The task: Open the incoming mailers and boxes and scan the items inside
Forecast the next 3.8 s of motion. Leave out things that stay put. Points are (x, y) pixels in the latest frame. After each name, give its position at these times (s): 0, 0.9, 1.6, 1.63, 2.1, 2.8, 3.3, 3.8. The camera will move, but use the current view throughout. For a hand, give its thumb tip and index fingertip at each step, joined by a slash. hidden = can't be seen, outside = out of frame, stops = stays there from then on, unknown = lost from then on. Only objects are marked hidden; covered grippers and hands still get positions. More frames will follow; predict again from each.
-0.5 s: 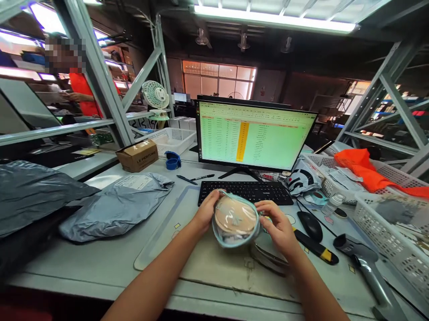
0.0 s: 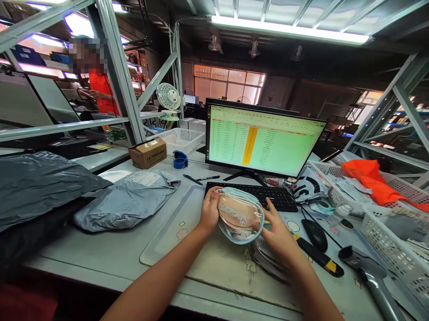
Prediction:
round clear pouch with blue trim: (240, 215) (239, 209) (263, 214) (262, 213) (262, 226) (261, 213) (253, 218) outside
left hand: (218, 190)/(222, 191) (211, 199)/(214, 195) (246, 226)/(232, 212) (246, 226)/(232, 213) (247, 235)/(240, 216) (245, 221)/(233, 198) (241, 213)/(242, 199) outside/(189, 296)
right hand: (254, 222)/(254, 207) (258, 214)/(262, 229) (286, 210)/(282, 208) (286, 210)/(281, 208) (266, 233)/(260, 215) (284, 215)/(278, 214) (276, 222)/(271, 198) outside/(240, 297)

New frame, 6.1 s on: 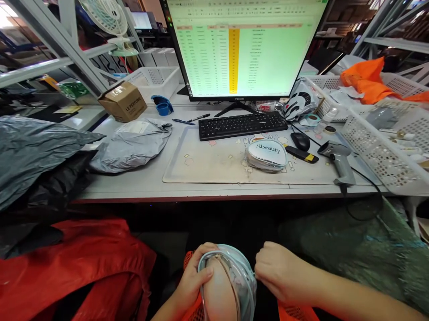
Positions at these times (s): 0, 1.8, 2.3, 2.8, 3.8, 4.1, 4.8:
round clear pouch with blue trim: (266, 154) (281, 150) (274, 151) (273, 154) (259, 134) (260, 142) (240, 127)
beige bra pads: hidden hidden hidden hidden (261, 140) (259, 151) (239, 137)
left hand: (210, 269)/(216, 257) (270, 149)/(270, 139) (260, 161)/(262, 138) (257, 167)/(260, 143) (248, 154)/(256, 150) (254, 159)/(254, 141) (205, 118)/(230, 122)

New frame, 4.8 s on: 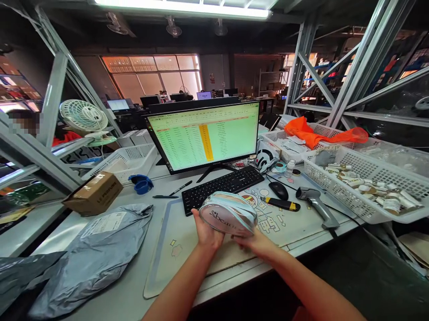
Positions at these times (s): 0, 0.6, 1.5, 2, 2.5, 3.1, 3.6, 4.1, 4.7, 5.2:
round clear pouch with blue trim: (229, 214) (262, 231) (264, 239) (258, 228) (261, 234) (258, 227) (259, 243) (261, 244) (261, 237) (260, 236)
beige bra pads: (229, 215) (262, 233) (264, 239) (258, 229) (261, 235) (257, 225) hidden hidden (264, 237) (263, 235)
left hand: (193, 206)/(217, 200) (236, 226)/(240, 209) (239, 236)/(241, 208) (237, 234)/(235, 206) (242, 239)/(236, 208) (241, 220)/(240, 209) (243, 221)/(244, 218) (248, 231)/(248, 226) (245, 231)/(243, 224) (246, 228)/(244, 226)
right hand: (234, 240)/(238, 241) (279, 232)/(278, 214) (278, 246)/(283, 212) (276, 242)/(275, 235) (278, 257)/(270, 230) (277, 232)/(278, 228) (270, 239)/(262, 228) (270, 239)/(265, 238) (277, 237)/(274, 226) (276, 237)/(270, 231)

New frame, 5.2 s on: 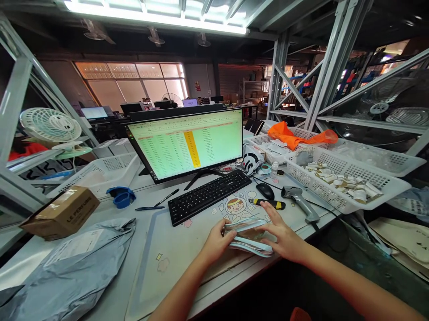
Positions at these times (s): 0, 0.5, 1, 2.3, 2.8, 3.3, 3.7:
round clear pouch with blue trim: (248, 237) (247, 241) (249, 245) (241, 247) (247, 241) (250, 238) (244, 253)
beige bra pads: (251, 235) (249, 237) (270, 239) hidden (253, 246) (259, 231) (266, 247)
left hand: (234, 231)/(232, 229) (236, 228)/(232, 232) (235, 230)/(234, 233) (225, 234)/(225, 228) (238, 236)/(230, 231) (237, 232)/(229, 233) (224, 235)/(227, 231)
right hand: (264, 236)/(258, 231) (263, 245)/(259, 251) (286, 236)/(280, 235) unknown

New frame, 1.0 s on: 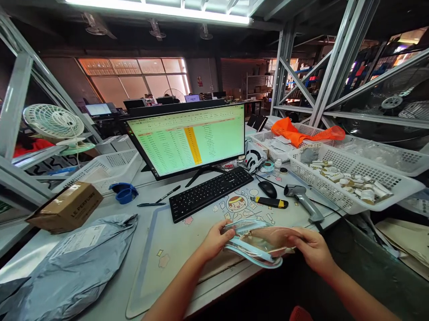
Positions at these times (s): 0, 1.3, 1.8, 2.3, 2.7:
round clear pouch with blue trim: (249, 244) (241, 248) (247, 241) (251, 237) (244, 253)
beige bra pads: (271, 239) hidden (253, 246) (260, 231) (266, 248)
left hand: (235, 230)/(235, 232) (225, 233)/(225, 227) (239, 235)/(230, 230) (237, 231)/(229, 232) (224, 235)/(227, 230)

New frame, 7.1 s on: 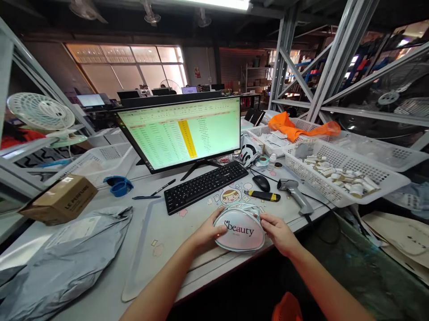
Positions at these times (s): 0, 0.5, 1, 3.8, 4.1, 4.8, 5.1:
round clear pouch with blue trim: (240, 227) (240, 302) outside hidden hidden hidden hidden
black and yellow utility knife: (263, 195) (263, 195) (263, 195) (263, 195) (257, 197) (251, 199) (251, 199)
left hand: (227, 225)/(227, 207) (211, 300)/(224, 270) outside (208, 225)/(205, 215) (189, 203)/(184, 198) (190, 210)/(183, 198) (189, 210)/(184, 199)
right hand: (259, 220)/(251, 218) (278, 306)/(268, 303) unknown

